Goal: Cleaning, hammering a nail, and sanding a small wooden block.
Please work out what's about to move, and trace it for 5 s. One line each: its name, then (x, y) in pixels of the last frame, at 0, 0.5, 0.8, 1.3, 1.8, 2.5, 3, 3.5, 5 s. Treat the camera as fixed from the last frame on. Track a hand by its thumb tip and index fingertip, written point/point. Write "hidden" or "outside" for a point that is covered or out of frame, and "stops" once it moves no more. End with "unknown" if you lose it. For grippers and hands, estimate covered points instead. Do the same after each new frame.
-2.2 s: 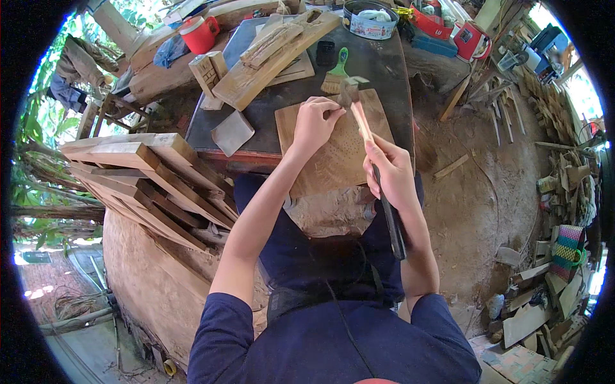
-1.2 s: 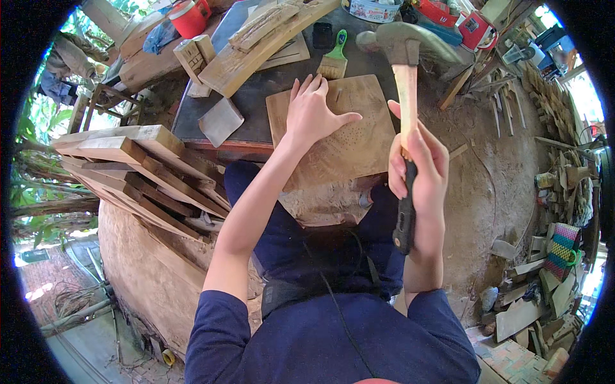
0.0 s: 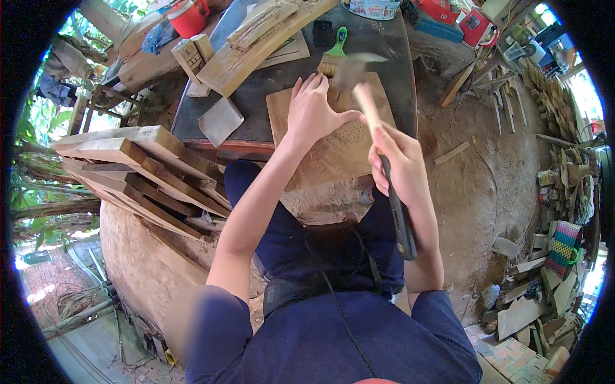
claw hammer with black grip: (382, 152) (394, 146) (378, 130) (371, 131) (379, 132) (388, 150) (378, 157) (388, 148) (388, 145)
left hand: (356, 116)/(320, 74) (352, 107)/(330, 77) (338, 95)/(339, 89) (334, 91)/(333, 86) (340, 100)/(338, 96) (339, 101)/(337, 98) (344, 106)/(330, 85) (355, 115)/(326, 77) (350, 105)/(332, 82)
right hand: (380, 129)/(364, 116) (391, 126)/(371, 113) (378, 110)/(366, 101) (364, 112)/(354, 105) (373, 108)/(361, 101) (384, 131)/(365, 116) (373, 142)/(357, 126) (383, 138)/(366, 123) (384, 128)/(367, 115)

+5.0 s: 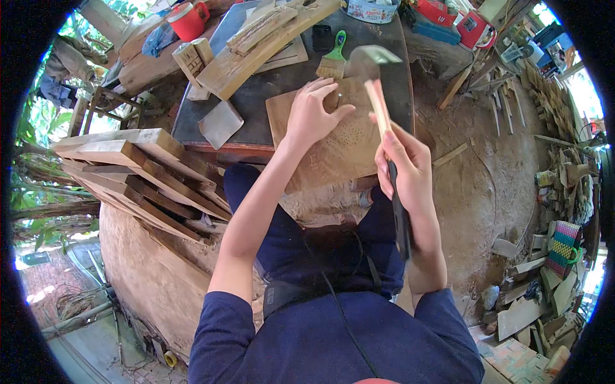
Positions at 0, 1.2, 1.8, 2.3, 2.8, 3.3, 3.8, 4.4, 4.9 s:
claw hammer with black grip: (388, 149) (365, 130) (362, 130) (367, 123) (362, 128) (296, 92) (272, 89) stops
small metal nail: (339, 99) (335, 104) (319, 92) (304, 82) stops
piece of sandpaper: (220, 124) (220, 124) (220, 124) (220, 124) (220, 124) (220, 124) (220, 124) (220, 111) (217, 105)
left hand: (351, 109)/(334, 87) (333, 99)/(333, 95) (313, 78)/(310, 73) (369, 179)/(354, 173) (350, 164)/(353, 164) (270, 116)/(288, 117) (237, 101)/(252, 111) (233, 105)/(223, 109) (229, 107)/(219, 114)
right hand: (385, 132)/(367, 119) (359, 112)/(354, 102) (354, 111)/(349, 106) (365, 108)/(358, 100) (366, 108)/(372, 95) (362, 113)/(358, 103) (362, 113)/(354, 108) stops

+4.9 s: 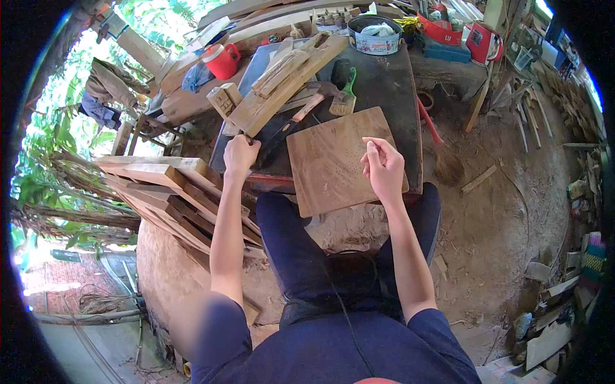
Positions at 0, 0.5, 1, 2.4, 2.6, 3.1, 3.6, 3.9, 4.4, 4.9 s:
piece of sandpaper: (244, 141) (226, 134) (301, 174) (297, 149) (317, 149) (373, 143) (374, 161) (399, 164) (360, 142) (338, 134)
left hand: (257, 143)/(249, 149) (230, 139)/(226, 142) (311, 193)/(309, 178) (321, 208)/(292, 176) (322, 208)/(291, 177) (323, 210)/(301, 178) stops
right hand: (369, 143)/(362, 140) (366, 143)/(360, 140) (327, 195)/(319, 170) (311, 154)/(300, 148) (319, 175)/(303, 168) (361, 169)/(348, 156) (364, 192)/(356, 177) (382, 193)/(375, 171) (363, 158)/(354, 145) (338, 141)/(325, 131)

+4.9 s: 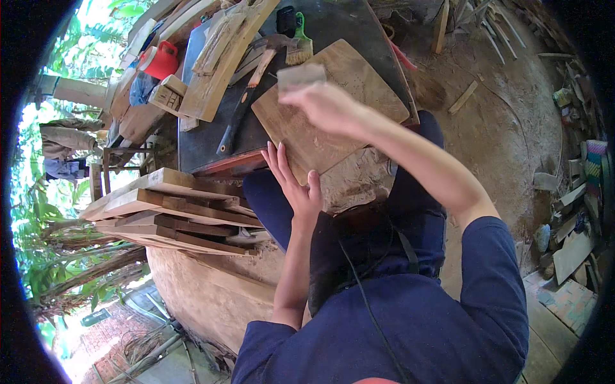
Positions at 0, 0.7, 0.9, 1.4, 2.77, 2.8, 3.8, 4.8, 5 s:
square wooden board with nail holes: (329, 115) (327, 113) (325, 112) (323, 112) (316, 64) (311, 65) (272, 65) (268, 65) (297, 57)
piece of sandpaper: (302, 82) (306, 70) (317, 62) (311, 90) (288, 50) (279, 46) outside (239, 25) outside
left hand: (314, 168)/(280, 143) (318, 170)/(281, 145) (318, 168)/(280, 144) (318, 170)/(281, 146) (293, 119)/(273, 109) (284, 114)/(265, 106) (236, 82)/(226, 84) (236, 86)/(229, 89) (254, 92)/(244, 92)
right hand: (306, 93)/(287, 87) (303, 101)/(288, 97) (316, 87)/(303, 83) (330, 100)/(310, 93) (330, 65)/(302, 51) (319, 61)/(290, 50) (273, 22)/(259, 17) (259, 30)/(247, 25) outside

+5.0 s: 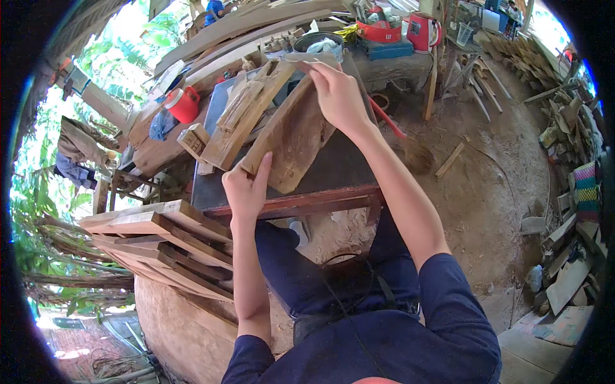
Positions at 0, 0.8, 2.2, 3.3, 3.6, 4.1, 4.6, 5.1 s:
square wooden board with nail holes: (300, 130) (336, 197) (333, 192) (335, 185) stops
piece of sandpaper: (312, 61) (356, 172) (353, 180) (314, 162) (297, 147) (327, 184) (355, 200) (349, 169)
left hand: (265, 154)/(257, 153) (301, 234)/(309, 234) (275, 197)/(297, 204) (312, 211)/(334, 213) (312, 210)/(337, 213) (312, 214)/(336, 220) stops
right hand: (316, 73)/(313, 64) (361, 190)/(348, 179) (366, 195)/(352, 188) (329, 175)/(312, 170) (304, 161)/(295, 157) (349, 185)/(331, 180) (373, 210)/(357, 205) (361, 196)/(344, 189)

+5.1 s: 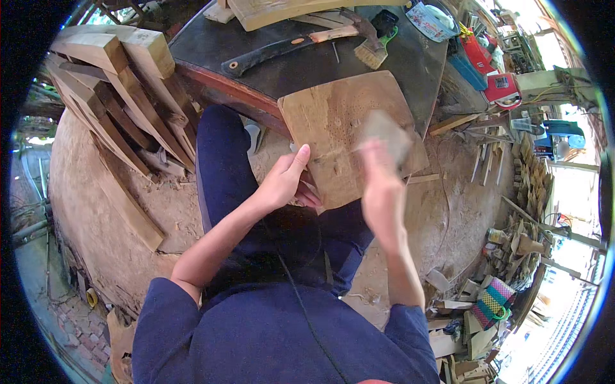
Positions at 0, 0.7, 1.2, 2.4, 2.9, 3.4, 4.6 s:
square wooden board with nail holes: (350, 136) (348, 141) (348, 134) (348, 136) (351, 132) (342, 79) (408, 92)
piece of sandpaper: (383, 137) (380, 76) (365, 130) (380, 74) (377, 146) (420, 194) hidden
left hand: (307, 144)/(320, 168) (307, 144)/(321, 166) (301, 142)/(313, 163) (307, 144)/(321, 160) (335, 192)/(332, 185) (280, 90)/(283, 48) (383, 83)/(371, 73)
right hand: (372, 171)/(363, 150) (367, 97)/(358, 82) (379, 156)/(367, 138) (361, 103)/(348, 88) (381, 172)/(376, 155) (431, 197)/(429, 189) (396, 41)/(397, 42)

